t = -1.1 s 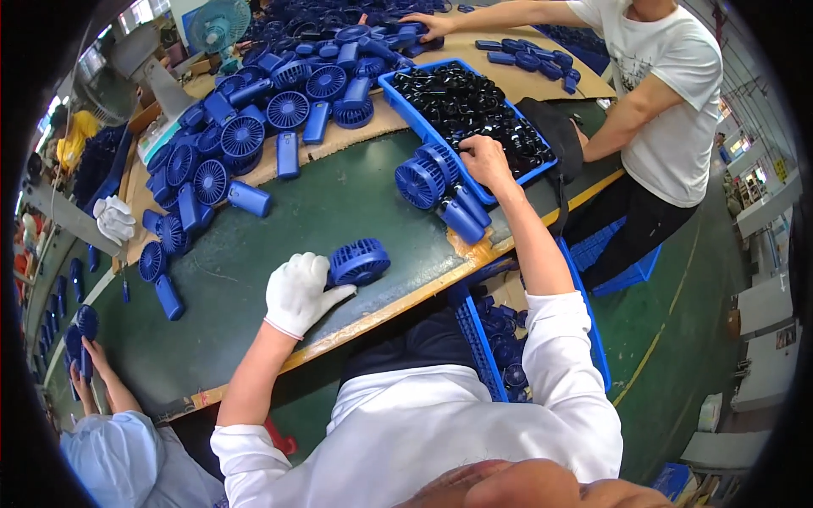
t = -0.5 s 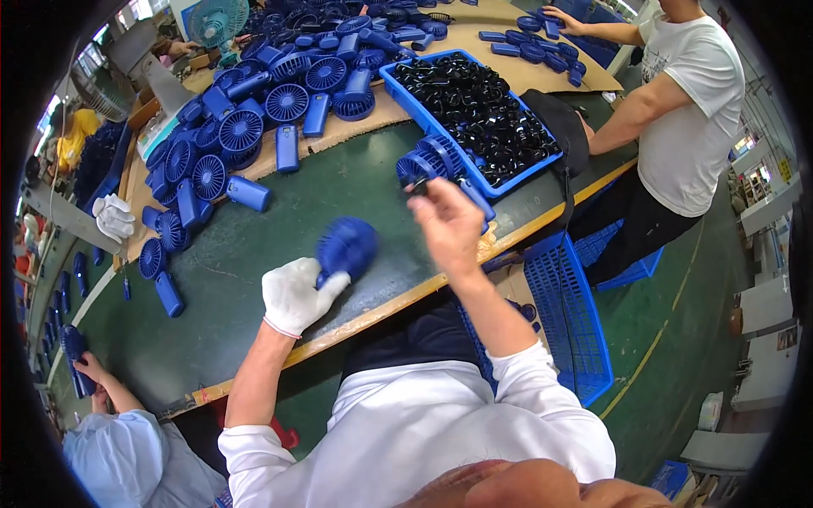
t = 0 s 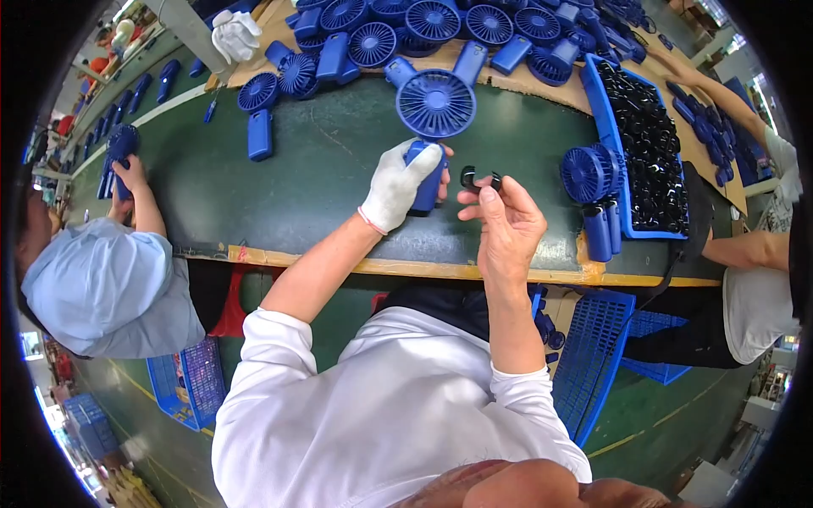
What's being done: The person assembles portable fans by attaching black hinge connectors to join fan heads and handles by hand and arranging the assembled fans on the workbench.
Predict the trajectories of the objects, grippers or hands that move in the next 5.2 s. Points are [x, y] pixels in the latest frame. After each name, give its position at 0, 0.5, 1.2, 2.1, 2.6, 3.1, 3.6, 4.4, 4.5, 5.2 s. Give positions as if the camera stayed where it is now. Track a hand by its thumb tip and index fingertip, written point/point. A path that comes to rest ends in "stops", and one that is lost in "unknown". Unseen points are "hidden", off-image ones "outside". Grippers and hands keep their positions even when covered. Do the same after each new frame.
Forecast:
blue handheld fan: [431, 133] [466, 149] [464, 181] [568, 194] stops
blue handheld fan: hidden hidden [373, 124] [422, 127] [444, 194] [444, 225] [428, 216] [466, 229] [474, 244] [500, 231]
black hinge connector: [480, 179] [454, 175] [470, 209] [537, 203] [568, 202] stops
black hinge connector: hidden hidden hidden hidden hidden hidden [494, 246] [460, 270] [452, 273] [492, 242]
left hand: [432, 146]/[445, 157] [471, 186]/[453, 180] [434, 172]/[453, 165] [429, 149]/[398, 127] [440, 213]/[416, 181] [433, 246]/[420, 216] [415, 230]/[406, 209] [459, 269]/[464, 254] [466, 283]/[470, 265] [481, 223]/[496, 255]
right hand: [483, 188]/[481, 177] [479, 182]/[461, 186] [439, 191]/[464, 165] [634, 190]/[643, 187] [637, 177]/[641, 167] [642, 187]/[646, 183] [493, 249]/[501, 248] [461, 305]/[460, 288] [462, 303]/[460, 287] [528, 245]/[487, 251]

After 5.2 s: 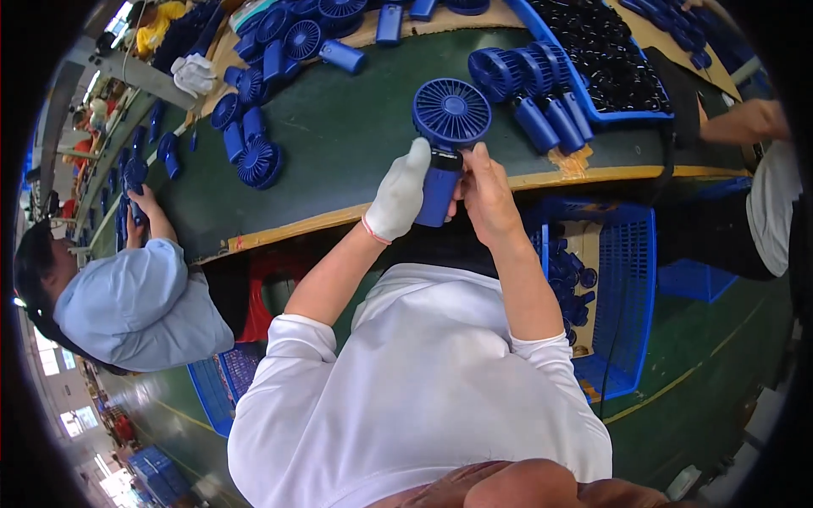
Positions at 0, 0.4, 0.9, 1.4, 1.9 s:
blue handheld fan: [446, 144] [435, 128] [478, 96] [477, 108] [477, 108]
blue handheld fan: [319, 47] [319, 47] [317, 48] [323, 85] [341, 109]
black hinge connector: [446, 159] [443, 145] [490, 115] [477, 111] [477, 111]
left hand: [420, 139]/[454, 169] [399, 125]/[437, 148] [364, 67]/[345, 51] [334, 114]/[322, 110] [334, 141]/[318, 113]
right hand: [475, 145]/[442, 167] [418, 139]/[420, 138] [480, 123]/[498, 119] [585, 82]/[587, 80] [580, 80]/[579, 77]

